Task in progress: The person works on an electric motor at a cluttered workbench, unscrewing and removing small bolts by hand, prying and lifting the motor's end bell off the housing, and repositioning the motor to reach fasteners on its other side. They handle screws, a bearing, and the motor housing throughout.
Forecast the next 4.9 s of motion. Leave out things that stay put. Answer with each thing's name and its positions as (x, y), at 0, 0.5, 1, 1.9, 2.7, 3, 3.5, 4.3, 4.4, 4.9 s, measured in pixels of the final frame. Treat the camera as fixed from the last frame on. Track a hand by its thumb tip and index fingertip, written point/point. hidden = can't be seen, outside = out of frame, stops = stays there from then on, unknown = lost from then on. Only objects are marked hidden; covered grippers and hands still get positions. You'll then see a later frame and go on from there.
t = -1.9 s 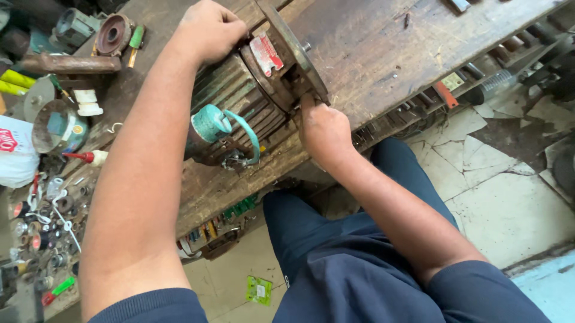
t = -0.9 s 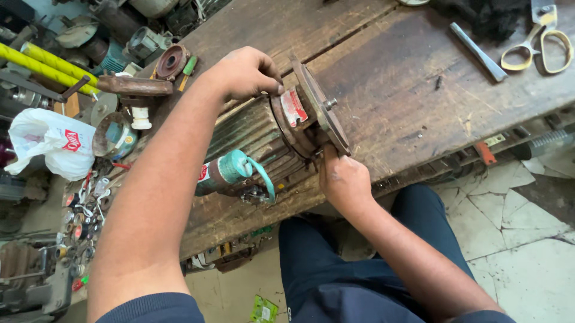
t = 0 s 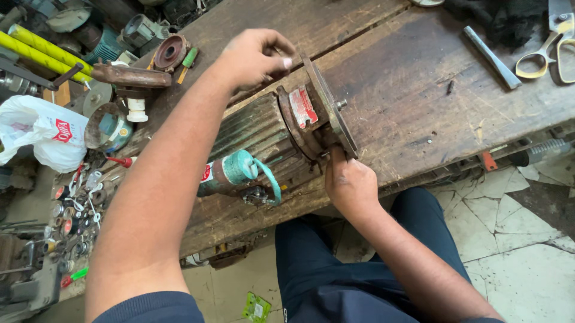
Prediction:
ribbed electric motor with teal capacitor: (253, 145) (253, 145) (253, 145) (246, 171) (247, 172) (247, 173) (241, 173) (253, 157) (254, 155) (263, 153)
rusty flanged end bell with red label: (319, 109) (319, 109) (319, 109) (318, 126) (317, 132) (317, 135) (314, 127) (315, 112) (316, 112) (328, 127)
small silver bolt: (287, 61) hidden hidden hidden (196, 212) stops
small silver bolt: (324, 154) (326, 154) (349, 187) (360, 246) (334, 186) (316, 186) (344, 190) (349, 78) (340, 66) (342, 68)
left hand: (287, 64)/(291, 53) (145, 168)/(140, 159) (188, 203)/(181, 195) (299, 165)/(298, 88) unknown
right hand: (331, 161)/(334, 157) (334, 162)/(338, 159) (352, 195)/(354, 182) (372, 249)/(365, 243) (343, 207)/(343, 198) (323, 213)/(320, 193) (357, 199)/(350, 184) (350, 84)/(350, 81) (340, 72)/(338, 69) (341, 74)/(337, 69)

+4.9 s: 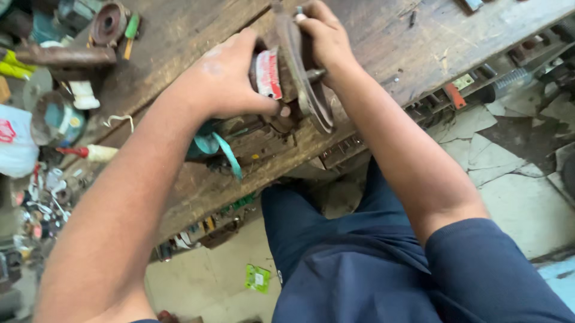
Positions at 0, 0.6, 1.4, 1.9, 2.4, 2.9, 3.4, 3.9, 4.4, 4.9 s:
ribbed electric motor with teal capacitor: (229, 117) (252, 144) (280, 128) (296, 118) (310, 112) (325, 106) (233, 217) stops
rusty flanged end bell with red label: (292, 76) (333, 122) (349, 118) (360, 115) (359, 149) (364, 151) (294, 191) stops
small silver bolt: (299, 11) hidden hidden hidden hidden hidden hidden hidden (310, 167) (311, 160)
left hand: (274, 109)/(255, 49) (299, 154)/(309, 97) (324, 197)/(329, 179) (351, 179)/(355, 142) (353, 208)/(358, 168) (358, 198)/(358, 160) (321, 193)/(331, 184) (313, 198)/(328, 188) (311, 175)/(320, 163) (314, 164)/(324, 159)
right hand: (299, 17)/(294, 13) (371, 56)/(367, 48) unknown

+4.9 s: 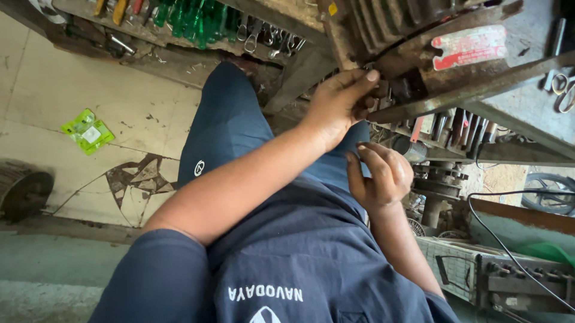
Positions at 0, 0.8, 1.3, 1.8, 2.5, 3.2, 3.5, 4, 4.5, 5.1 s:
small silver bolt: (368, 70) (378, 76) (379, 76) (380, 75) (380, 76) (378, 71) (380, 71) (383, 76) stops
left hand: (371, 76)/(377, 82) (381, 86)/(392, 94) (380, 86)/(389, 92) (383, 86)/(388, 94) (381, 89)/(387, 86) (382, 81)/(386, 84) (385, 84)/(388, 88) (388, 87)/(388, 93) (388, 91)/(392, 93) (389, 89)/(392, 94)
right hand: (352, 149)/(365, 147) (330, 157)/(336, 149) (318, 162)/(324, 155) (328, 161)/(334, 152) (343, 153)/(351, 150) (346, 151)/(353, 147) (350, 152)/(359, 149) (355, 154)/(365, 151) (364, 151)/(373, 148) (376, 150)/(387, 150)

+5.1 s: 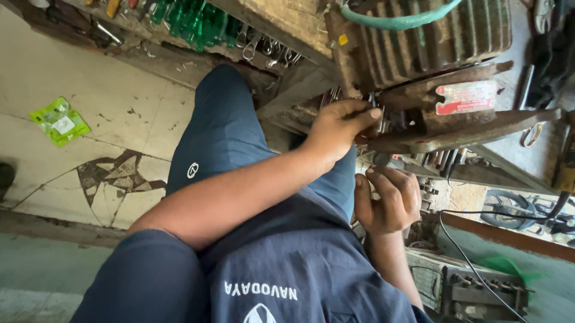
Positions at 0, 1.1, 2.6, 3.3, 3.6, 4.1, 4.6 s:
ribbed electric motor with teal capacitor: (420, 38) (410, 2) (413, 28) (413, 28) (408, 54) (367, 49) outside
rusty flanged end bell with red label: (460, 115) (434, 118) (427, 128) (427, 128) (420, 136) (396, 141) (392, 116)
small silver bolt: (373, 101) hidden (332, 121) (317, 168) hidden hidden hidden
left hand: (376, 113)/(378, 117) (344, 113)/(348, 112) (331, 126)/(337, 129) (331, 35)/outside (483, 41)/outside (383, 88)/(464, 85) (333, 63)/(447, 66)
right hand: (362, 170)/(372, 171) (454, 139)/(449, 108) (324, 143)/(338, 133) (320, 178)/(327, 171) (292, 154)/(291, 147) (271, 159)/(277, 156) (289, 137)/(293, 129)

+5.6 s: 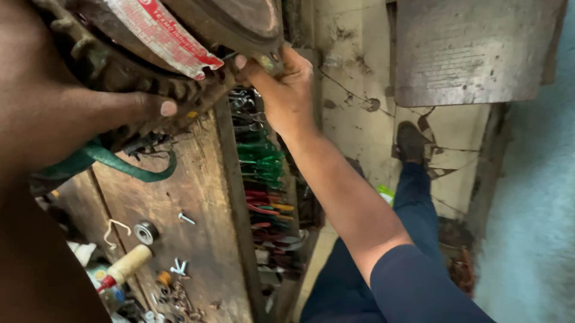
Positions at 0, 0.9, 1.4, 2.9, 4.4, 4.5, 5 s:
ribbed electric motor with teal capacitor: (112, 85) (140, 76) (141, 70) (140, 85) (135, 83) (140, 81) (142, 84)
rusty flanged end bell with red label: (198, 31) (211, 28) (212, 26) (208, 35) (209, 34) (206, 35) (212, 39)
left hand: (165, 114)/(138, 37) (162, 94)/(118, 12) (167, 98)/(125, 20) (166, 80)/(131, 14) (98, 16)/(115, 16) (94, 19)/(111, 19) (105, 27)/(118, 22)
right hand: (245, 66)/(246, 50) (243, 48)/(245, 23) (243, 52)/(243, 27) (244, 49)/(246, 28) (241, 45)/(242, 26) (242, 45)/(242, 27) (240, 36)/(244, 24)

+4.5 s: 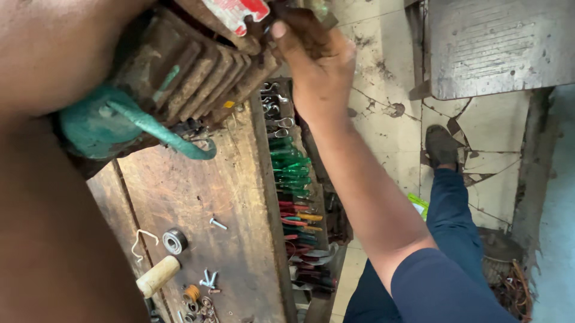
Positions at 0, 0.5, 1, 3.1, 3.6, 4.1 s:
ribbed electric motor with teal capacitor: (175, 81) (176, 81) (173, 81) hidden (177, 73) (165, 61)
rusty flanged end bell with red label: (252, 11) (260, 13) (266, 15) (279, 11) (263, 2) outside
left hand: outside/(156, 1) outside (158, 3)/(166, 0) unknown
right hand: (280, 32)/(279, 16) (277, 25)/(281, 12) (285, 26)/(285, 18) (293, 25)/(291, 8) (289, 28)/(284, 11) (281, 30)/(274, 20)

